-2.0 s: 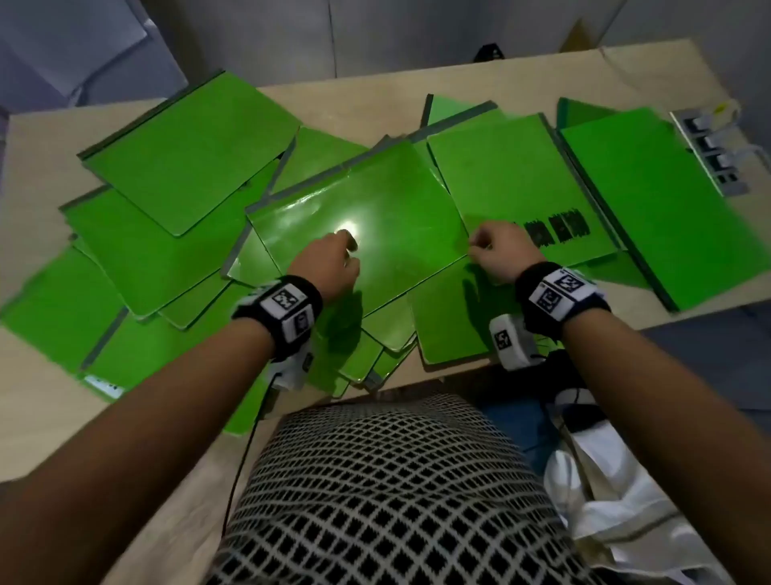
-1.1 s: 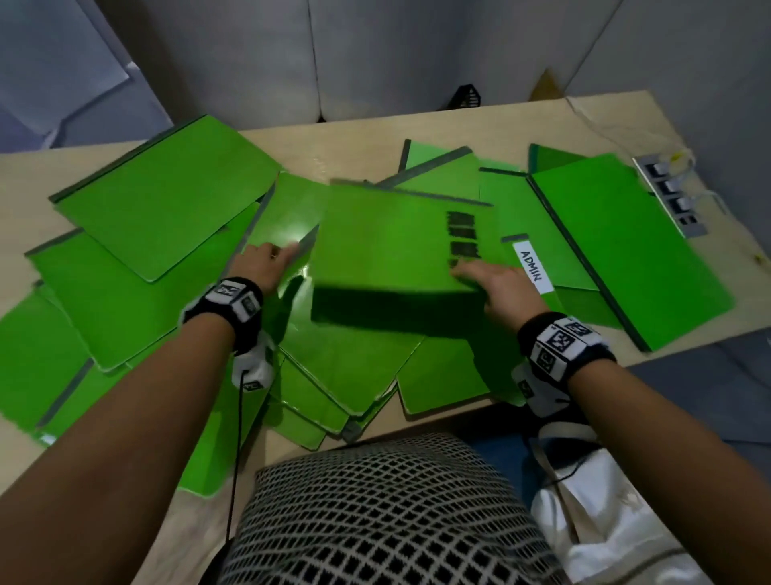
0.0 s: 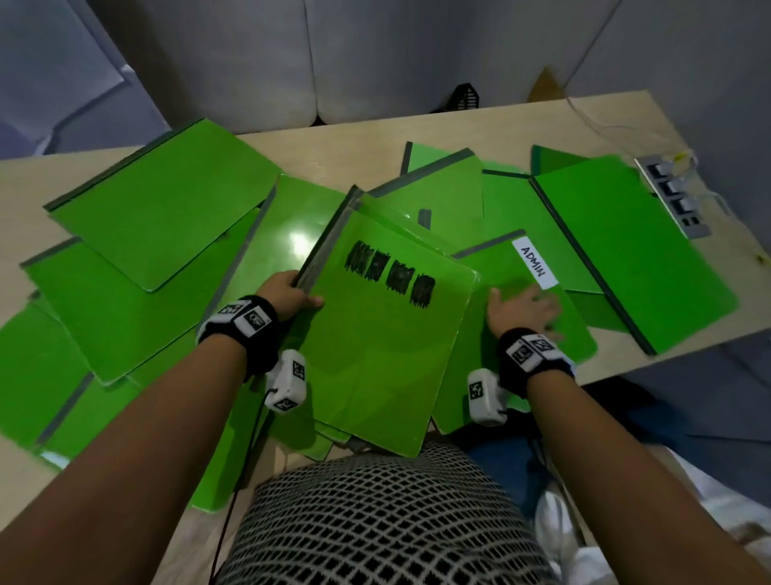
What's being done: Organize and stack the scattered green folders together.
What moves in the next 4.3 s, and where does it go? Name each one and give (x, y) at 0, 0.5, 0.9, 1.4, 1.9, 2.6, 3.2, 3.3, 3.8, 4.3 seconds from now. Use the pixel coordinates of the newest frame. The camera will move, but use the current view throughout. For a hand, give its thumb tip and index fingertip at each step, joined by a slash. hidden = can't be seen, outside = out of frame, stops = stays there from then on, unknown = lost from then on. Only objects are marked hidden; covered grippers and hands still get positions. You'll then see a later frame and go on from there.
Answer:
green folder with black scribbles: (379, 328) (341, 322) (340, 325) (343, 322) (302, 280) (298, 287) (291, 303) (292, 306) (278, 326) hidden
glossy green folder with grey spine: (379, 220) (345, 210) (351, 211) (357, 209) (332, 181) (320, 180) (316, 191) (314, 190) (292, 207) hidden
green folder labelled ADMIN: (512, 320) (450, 312) (457, 319) (485, 341) (493, 336) (494, 378) (455, 318) (410, 238) (366, 368) (372, 333)
bright green folder with black spine: (632, 251) (632, 251) (632, 251) (632, 251) (644, 250) (680, 230) (648, 221) (642, 220) (618, 214) (618, 214)
left hand: (322, 304)/(310, 291) (293, 274)/(261, 268) (289, 286)/(260, 280) (294, 282)/(261, 272) (254, 239)/(227, 235) (243, 251)/(211, 245) (246, 261)/(224, 273) (247, 262)/(231, 274) (289, 284)/(256, 288) (334, 292)/(320, 290)
right hand: (489, 291)/(537, 285) (447, 312)/(519, 294) (454, 318)/(503, 329) (511, 345)/(545, 340) (553, 340)/(557, 332) (590, 311)/(600, 297) (573, 34)/(582, 34) outside (450, 328)/(482, 314) (436, 286)/(464, 291)

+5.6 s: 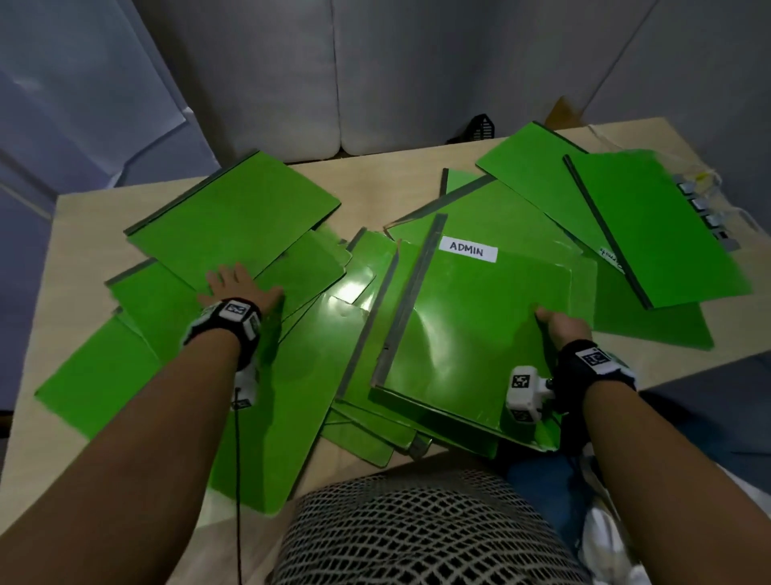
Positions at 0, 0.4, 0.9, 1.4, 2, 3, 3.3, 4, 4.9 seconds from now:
green folder labelled ADMIN: (472, 338) (466, 335) (478, 331) (508, 291) (488, 349) (463, 325) (445, 308) (433, 309) (422, 319)
plain green folder with dark spine: (235, 221) (300, 269) (318, 271) (381, 280) (393, 288) hidden hidden hidden hidden
green folder with smudged label: (163, 308) (163, 308) (163, 308) (163, 308) (163, 308) (249, 299) (248, 303) (286, 305) (266, 315)
left hand: (279, 292)/(233, 265) (354, 298)/(337, 307) (277, 299)/(230, 294) (354, 308)/(342, 288) (400, 334)/(371, 330) (330, 305)/(307, 289) (306, 322)/(281, 294) (264, 297)/(236, 285) (230, 289)/(201, 275)
right hand: (532, 308)/(551, 330) (526, 323)/(541, 341) (541, 303)/(544, 312) (575, 276)/(566, 279) (534, 314)/(547, 335) (518, 291)/(534, 310) (498, 278)/(516, 295) (479, 291)/(498, 311) (473, 298)/(499, 325)

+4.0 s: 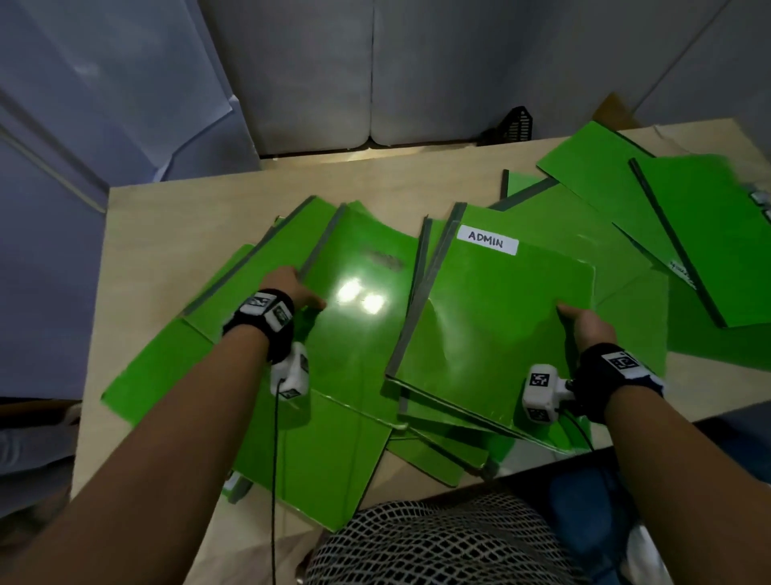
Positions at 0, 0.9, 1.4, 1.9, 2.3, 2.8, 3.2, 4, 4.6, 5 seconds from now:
green folder labelled ADMIN: (496, 320) (483, 329) (491, 331) (545, 349) hidden hidden hidden hidden hidden hidden
green folder with smudged label: (352, 314) (328, 324) (395, 231) (515, 305) (511, 330) (496, 330) (503, 331) (546, 338) hidden hidden
green folder labelled DOCUMENT: hidden hidden hidden (303, 281) (318, 298) (329, 343) hidden hidden hidden hidden
plain green folder with grey spine: hidden hidden hidden hidden hidden hidden (344, 332) (372, 232) (510, 348) (516, 352)
bunch of plain green folders: hidden hidden hidden hidden hidden hidden hidden hidden (420, 267) (426, 293)
left hand: (327, 304)/(295, 289) (296, 295)/(262, 278) (355, 160)/(360, 140) (409, 269)/(396, 244) (391, 296)/(368, 271) (302, 300)/(263, 279) (321, 279)/(279, 263) (362, 184)/(341, 151) (461, 292)/(434, 271) (407, 296)/(369, 285)
right hand: (553, 306)/(565, 325) (544, 313)/(566, 340) (558, 321)/(558, 334) (579, 303)/(575, 328) (528, 331)/(551, 346) (542, 326)/(556, 344) (557, 334)/(566, 355) (582, 320)/(585, 350) (590, 311)/(590, 336) (576, 312)/(582, 347)

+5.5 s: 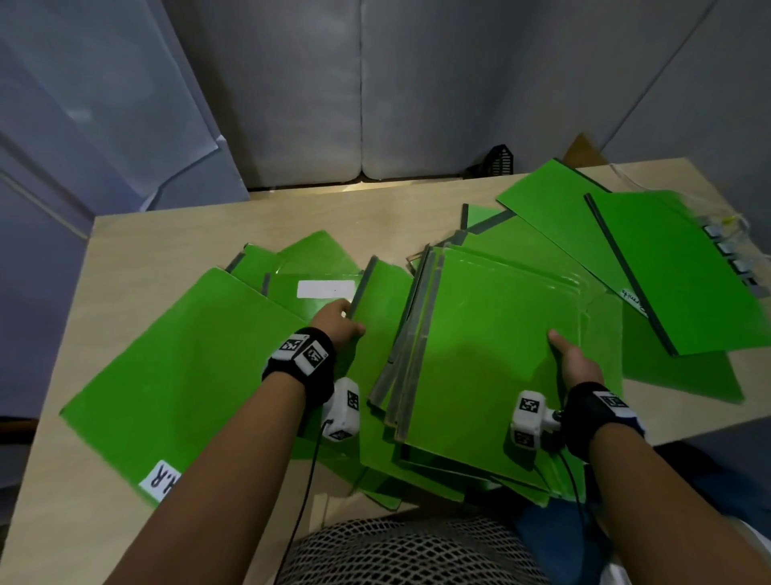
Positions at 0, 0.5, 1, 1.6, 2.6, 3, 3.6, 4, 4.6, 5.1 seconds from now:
plain green folder with grey spine: (492, 362) (498, 369) (523, 406) hidden hidden hidden hidden hidden hidden hidden
bunch of plain green folders: (379, 350) (353, 308) (397, 271) (471, 357) (502, 385) (489, 388) (493, 391) (491, 388) (491, 387) (497, 392)
green folder labelled H.R: (181, 380) (181, 380) (181, 380) (181, 380) (181, 380) (191, 384) (294, 321) (298, 320) (296, 265) (338, 358)
left hand: (363, 330)/(349, 314) (313, 231)/(322, 204) (327, 231)/(327, 210) (434, 264)/(440, 236) (457, 331)/(423, 304) (317, 344)/(261, 344) (332, 349)/(322, 349) (275, 366)/(227, 361) (257, 290)/(242, 282) (289, 343)/(268, 357)
right hand: (545, 331)/(562, 366) (552, 335)/(577, 374) (557, 339)/(579, 374) (543, 384)/(592, 381) (538, 361)/(557, 388) (535, 365)/(556, 392) (534, 363)/(552, 392) (534, 363)/(551, 391) (533, 363)/(552, 390) (536, 368)/(554, 396)

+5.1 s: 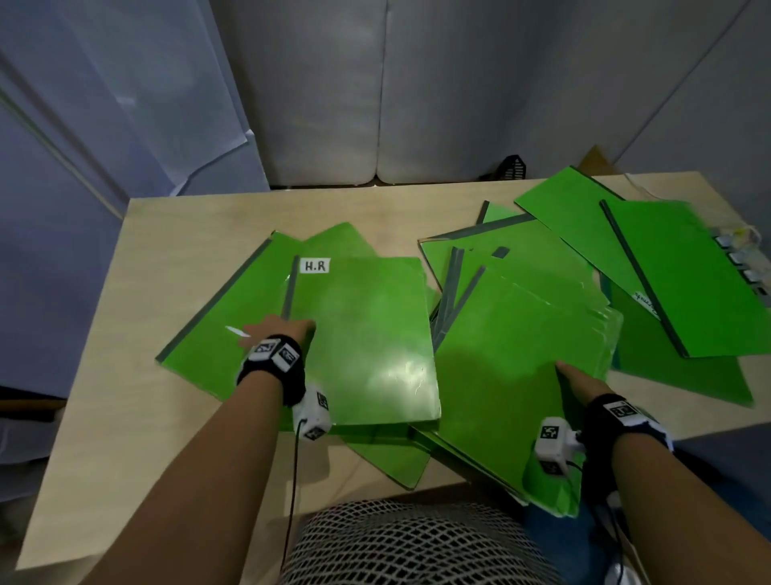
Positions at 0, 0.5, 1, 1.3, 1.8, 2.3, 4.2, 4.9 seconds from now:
green folder labelled H.R: (361, 340) (367, 331) (452, 193) (506, 353) (510, 392) (508, 387) (506, 377) (502, 378)
green folder with torn label remnants: (229, 326) (229, 326) (229, 326) (229, 326) (281, 323) (334, 324) (318, 279) (356, 296)
left hand: (315, 324)/(293, 337) (321, 319)/(294, 316) (415, 176)/(394, 152) (447, 313)/(427, 283) (365, 318)/(324, 300) (374, 317)/(353, 311) (297, 275)/(266, 288) (330, 348)/(314, 321)
right hand: (551, 361)/(567, 391) (551, 358)/(566, 389) (551, 356)/(567, 385) (584, 340)/(580, 375) (539, 363)/(567, 393) (543, 353)/(554, 373) (531, 357)/(563, 380) (537, 352)/(556, 376)

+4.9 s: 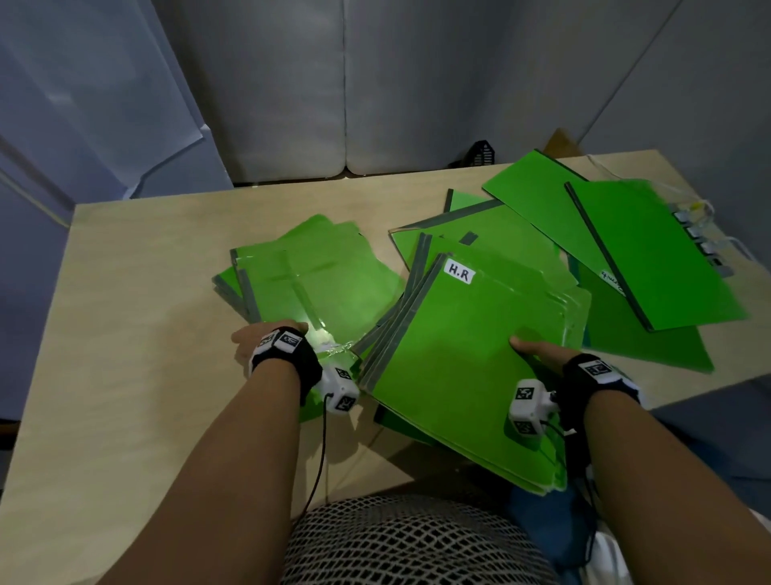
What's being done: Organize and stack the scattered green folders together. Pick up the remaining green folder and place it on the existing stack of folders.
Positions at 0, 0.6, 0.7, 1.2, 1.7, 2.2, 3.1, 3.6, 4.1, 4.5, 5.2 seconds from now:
green folder labelled H.R: (472, 368) (468, 373) (470, 371) (479, 385) (529, 461) hidden hidden hidden hidden hidden hidden
green folder with torn label remnants: (319, 296) (363, 155) (376, 147) (436, 172) (484, 348) (521, 368) (561, 210) (612, 196) (555, 211) (521, 217) (429, 296)
left hand: (303, 348)/(284, 323) (319, 177)/(287, 150) (331, 157)/(298, 128) (375, 173)/(350, 138) (426, 319)/(397, 302) (441, 336)/(382, 327) (426, 250)/(402, 215) (450, 225)/(398, 180) (432, 265)/(412, 227) (420, 261)/(408, 233) (367, 302)/(361, 300)
right hand: (509, 337)/(529, 358) (502, 347)/(524, 365) (502, 343)/(525, 361) (513, 356)/(537, 375) (568, 319)/(558, 356) (516, 346)/(549, 357) (537, 232)/(561, 203) (640, 125)/(604, 134) (653, 144)/(593, 168) (514, 250)/(568, 228) (525, 291)/(532, 294)

